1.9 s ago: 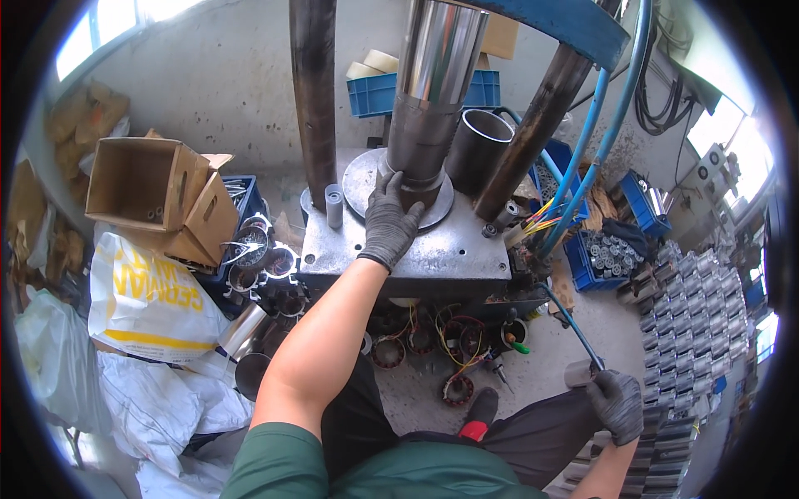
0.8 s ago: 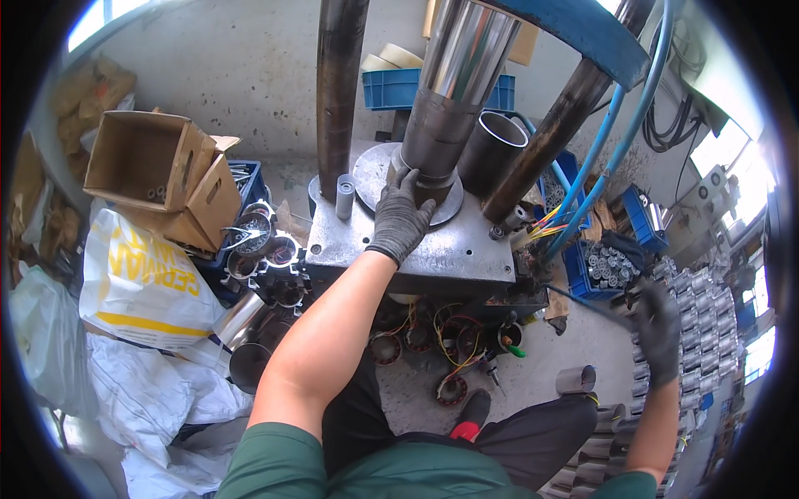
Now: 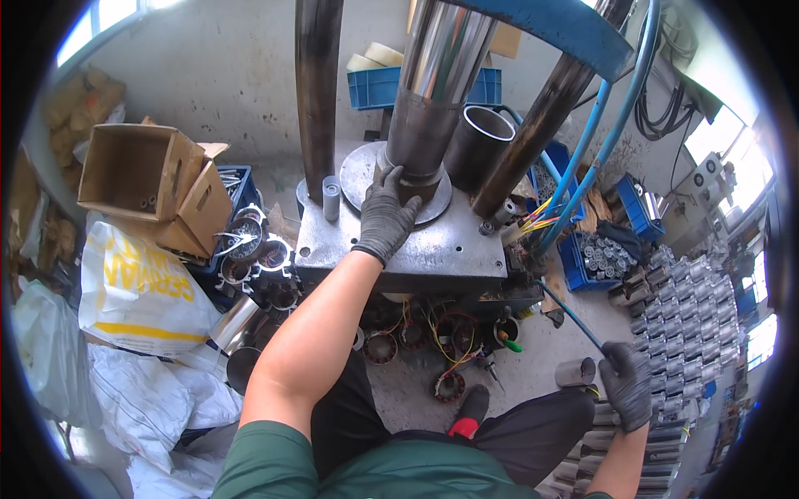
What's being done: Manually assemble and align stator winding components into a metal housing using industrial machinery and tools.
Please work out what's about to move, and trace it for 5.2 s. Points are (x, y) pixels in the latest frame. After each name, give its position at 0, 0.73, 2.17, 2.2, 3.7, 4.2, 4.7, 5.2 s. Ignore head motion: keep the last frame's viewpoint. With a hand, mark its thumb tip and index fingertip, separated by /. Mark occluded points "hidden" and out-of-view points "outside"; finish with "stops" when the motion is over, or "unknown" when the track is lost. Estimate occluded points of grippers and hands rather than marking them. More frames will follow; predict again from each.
blue press lever with metal ball knob: (577, 319) (581, 315) (531, 281) (531, 281) (570, 335) (576, 327) (567, 334) (600, 277)
shiny steel cylindrical housing: (447, 52) (450, 58) (450, 51) (450, 52) (451, 70) stops
left hand: (414, 200)/(397, 166) (454, 118)/(411, 85) (461, 117)/(415, 86) (462, 116)/(415, 86) (409, 198)/(378, 168) (408, 206)/(386, 166) (411, 205)/(390, 165) (416, 207)/(394, 167)
right hand: (604, 362)/(607, 350) (606, 355)/(620, 335) (449, 83)/(473, 59) (449, 82)/(473, 60) (572, 397)/(577, 394) (592, 378)/(593, 370) (575, 404)/(578, 399) (661, 224)/(658, 214)

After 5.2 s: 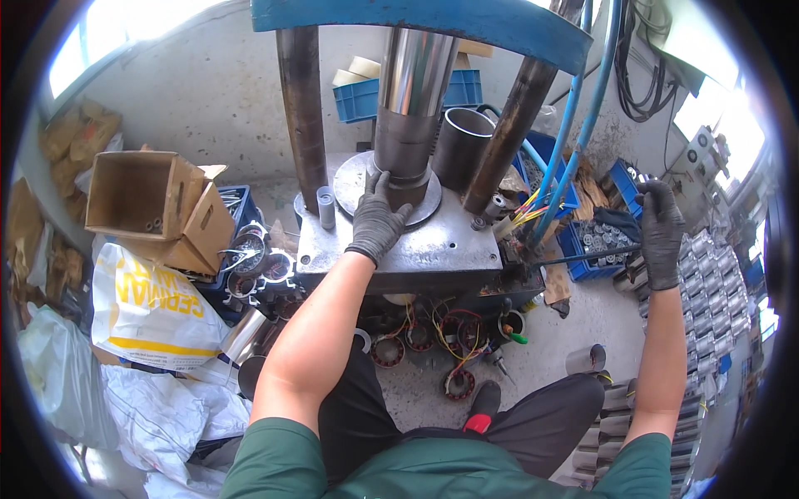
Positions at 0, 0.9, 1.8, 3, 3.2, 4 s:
blue press lever with metal ball knob: (592, 256) (566, 311) (563, 317) (568, 311) stops
right hand: (647, 196)/(642, 188) (588, 366)/(589, 362) (578, 381)/(584, 378) (590, 368)/(588, 358) (590, 368)/(588, 356) (595, 362)/(592, 355)

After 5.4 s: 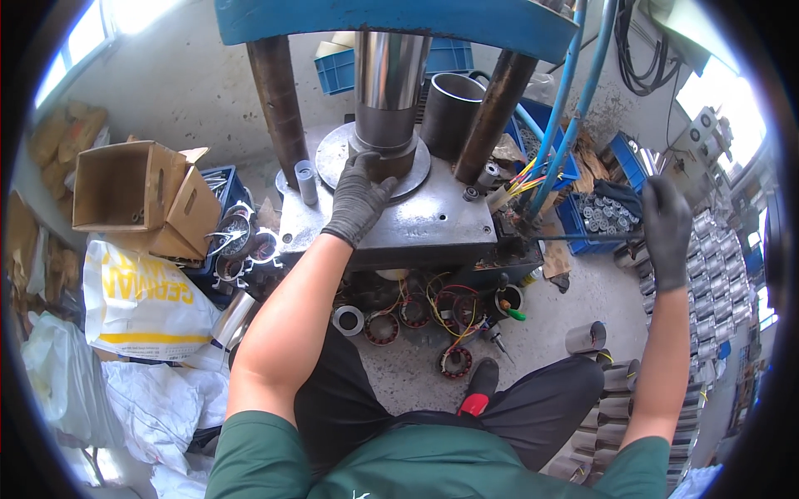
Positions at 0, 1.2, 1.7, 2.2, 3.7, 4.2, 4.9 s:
blue press lever with metal ball knob: (589, 237) (595, 216) (598, 216) (597, 228) hidden (600, 290) (600, 290)
shiny steel cylindrical housing: (390, 71) (390, 71) (390, 71) (390, 71) (461, 139) (505, 282) (497, 282)
dark steel cylindrical mandrel: (385, 131) (382, 130) (382, 130) (382, 130) (392, 122) (441, 202) (424, 198)
left hand: (392, 185)/(373, 154) (441, 247)/(433, 203) (470, 237)/(461, 197) (482, 341)/(497, 324) (397, 146)/(420, 148) (434, 185)/(425, 173) (454, 167)/(432, 163)
right hand: (649, 186)/(652, 180) (622, 142)/(632, 151) (622, 146)/(632, 153) (641, 168)/(649, 175) (456, 199)/(444, 158) (495, 303)/(475, 272) (464, 283)/(458, 283)

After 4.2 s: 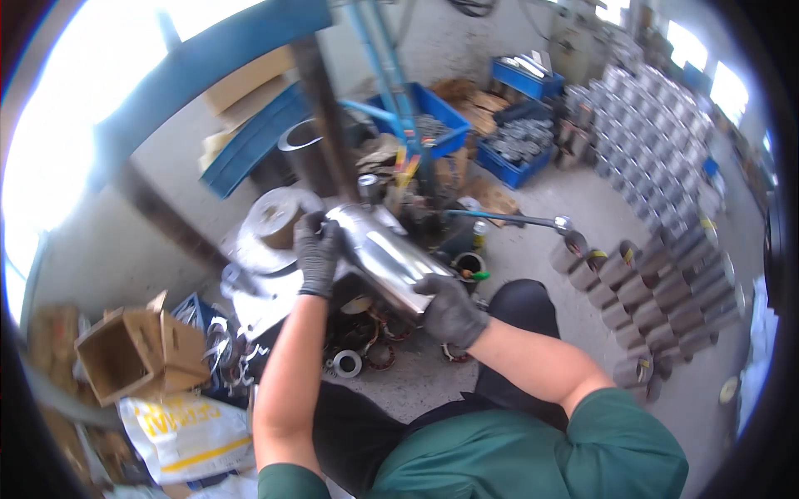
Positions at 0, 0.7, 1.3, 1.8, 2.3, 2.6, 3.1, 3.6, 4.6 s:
shiny steel cylindrical housing: (402, 268) (406, 270) (530, 256) (584, 310) (571, 352) (584, 359) (579, 306) (599, 241) (592, 243)
dark steel cylindrical mandrel: (350, 231) (343, 233) (344, 255) (339, 245) (309, 252) (331, 250) (332, 257) (335, 258) (361, 244)
left hand: (332, 222)/(323, 217) (344, 197)/(329, 204) (335, 197)/(314, 203) (331, 191)/(307, 198) (326, 190)/(311, 198) (330, 190)/(315, 198) (329, 196)/(310, 204) (334, 197)/(316, 204) (316, 225)/(307, 220)
right hand: (418, 287)/(396, 270) (397, 284)/(393, 286) (491, 254)/(478, 247) (558, 299)/(556, 304) (562, 355)/(562, 360) (589, 367)/(595, 369) (574, 322)/(571, 321) (600, 242)/(593, 247) (362, 273)/(362, 268)

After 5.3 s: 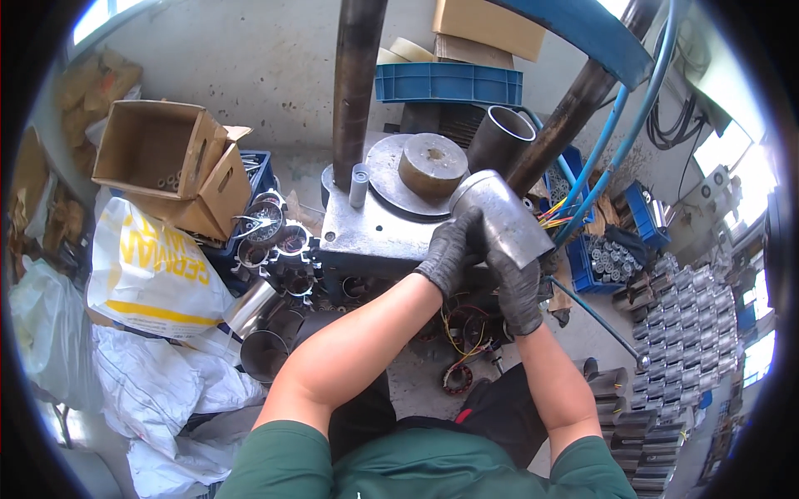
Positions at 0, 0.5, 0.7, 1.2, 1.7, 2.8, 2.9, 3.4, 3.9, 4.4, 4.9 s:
dark steel cylindrical mandrel: (502, 218) (478, 140) (461, 129) (450, 130) (452, 125) (449, 136) stops
left hand: (474, 206)/(479, 222) (449, 153)/(479, 161) (452, 162)/(470, 169) (490, 219)/(479, 213) (480, 292)/(470, 274) (472, 213)/(459, 209) (472, 216)/(459, 212) (481, 245)/(465, 235) (488, 257)/(475, 245) (480, 307)/(476, 289) (482, 308)/(478, 290)
right hand: (492, 252)/(500, 226) (472, 163)/(483, 159) (450, 143)/(469, 136) (453, 113)/(440, 106) (487, 123)/(470, 109) (447, 353)/(449, 344) (445, 349)/(449, 340) (467, 328)/(487, 325) (475, 326)/(471, 322) (479, 349)/(476, 344) (459, 386)/(463, 381)

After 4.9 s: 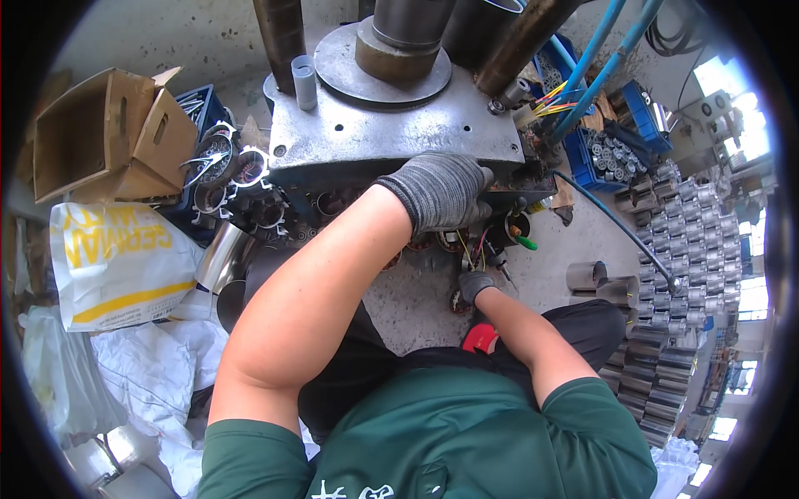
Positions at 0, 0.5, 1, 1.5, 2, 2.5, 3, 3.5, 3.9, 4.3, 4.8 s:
stator ring with red windings and colored leads: (463, 299) (478, 222) (499, 134) (486, 118) (517, 121) (533, 129) (512, 152) (524, 133) (486, 108) (459, 125) (465, 125)
left hand: (481, 211)/(472, 188) (466, 216)/(474, 167) (474, 147)/(461, 122) (472, 169)/(472, 141) (506, 166)/(470, 92) (513, 181)/(488, 92) (505, 171)/(484, 98) (485, 118)/(469, 104) (473, 133)/(455, 91) (430, 136)/(439, 92) (434, 130)/(452, 89)
right hand: (462, 297)/(466, 290) (496, 227)/(491, 221) (572, 129)/(584, 115) (521, 147)/(522, 118) (534, 144)/(539, 113) (552, 146)/(532, 112) (520, 156)/(498, 165) (539, 148)/(515, 147) (495, 150)/(502, 123) (494, 225)/(488, 217) (483, 277)/(470, 272)

